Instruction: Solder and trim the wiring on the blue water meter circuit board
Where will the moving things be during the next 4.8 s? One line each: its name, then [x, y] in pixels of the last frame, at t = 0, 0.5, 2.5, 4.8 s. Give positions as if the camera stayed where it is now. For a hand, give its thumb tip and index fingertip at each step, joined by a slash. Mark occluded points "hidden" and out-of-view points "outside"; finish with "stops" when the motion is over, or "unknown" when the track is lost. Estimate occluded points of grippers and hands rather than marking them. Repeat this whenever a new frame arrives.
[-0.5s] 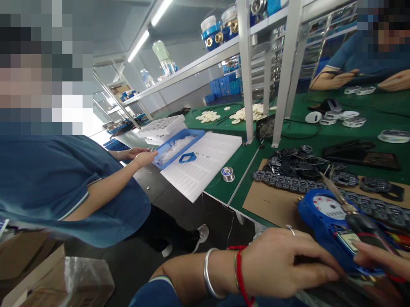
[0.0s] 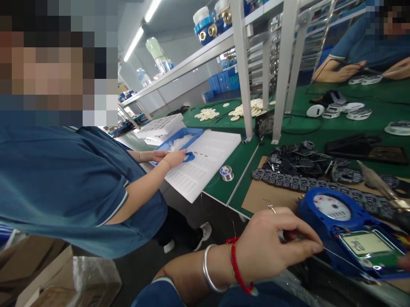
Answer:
thin solder wire strand: [345, 261] [318, 213] [300, 201] hidden
left hand: [337, 255]/[325, 253] [303, 210]/[302, 214] [278, 199]/[275, 200] [252, 190]/[258, 176]

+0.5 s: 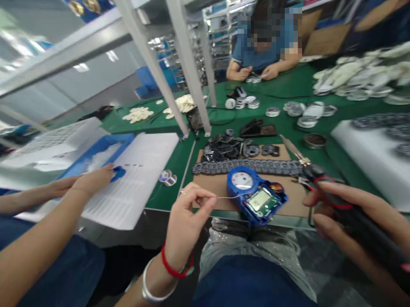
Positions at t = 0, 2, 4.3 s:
black and red soldering iron: [343, 209] [369, 217] [368, 209]
thin solder wire strand: [227, 197] [221, 189] hidden
left hand: [218, 199]/[218, 202] [204, 195]/[202, 196] [192, 189]/[194, 174]
right hand: [326, 218]/[329, 182] [373, 225]/[362, 211] [391, 222]/[386, 210]

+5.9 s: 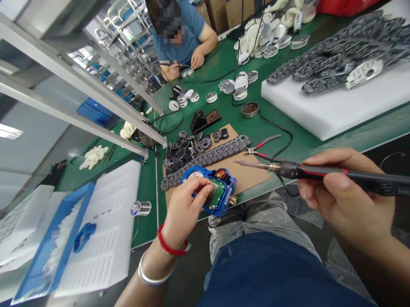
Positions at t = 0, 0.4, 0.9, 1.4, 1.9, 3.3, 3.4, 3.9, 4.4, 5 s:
black and red soldering iron: [324, 174] [328, 175] [329, 180] [330, 180] [329, 179] [317, 188] [313, 189] [303, 193] stops
left hand: [210, 187]/[213, 190] [214, 184]/[215, 190] [219, 180]/[217, 188] [218, 180]/[218, 185] [215, 181]/[219, 183] [217, 186]/[220, 187] stops
right hand: [322, 173]/[310, 163] [321, 174]/[310, 167] [309, 176]/[299, 171] [310, 178]/[302, 171] [310, 177]/[303, 171] [284, 186]/[280, 180] [282, 188]/[279, 181] [273, 192]/[271, 185] stops

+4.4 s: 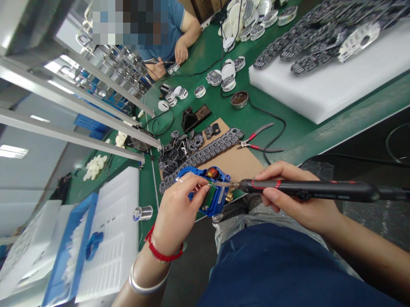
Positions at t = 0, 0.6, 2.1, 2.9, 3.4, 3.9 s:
black and red soldering iron: [288, 188] [287, 188] [289, 187] [292, 186] [298, 184] [299, 184]
right hand: [259, 189]/[256, 183] [259, 190]/[256, 183] [261, 189]/[257, 182] [263, 187]/[261, 180] [266, 184]/[263, 177] [268, 184]/[265, 177]

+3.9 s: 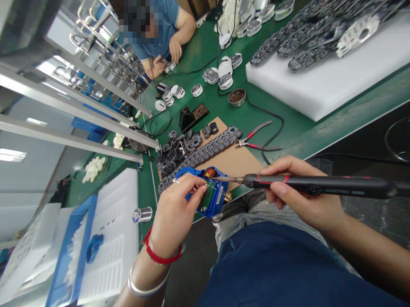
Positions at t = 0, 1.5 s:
black and red soldering iron: [298, 183] [303, 170]
left hand: [204, 187]/[207, 188] [183, 179]/[189, 168]
right hand: [267, 184]/[263, 177] [289, 170]/[282, 163]

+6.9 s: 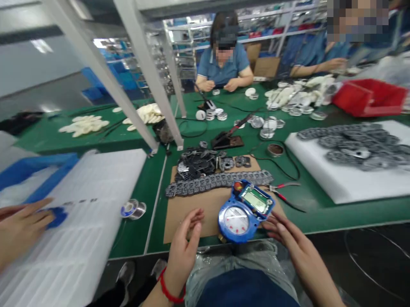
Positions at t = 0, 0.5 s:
left hand: [198, 222]/[200, 210] [227, 214]/[227, 199]

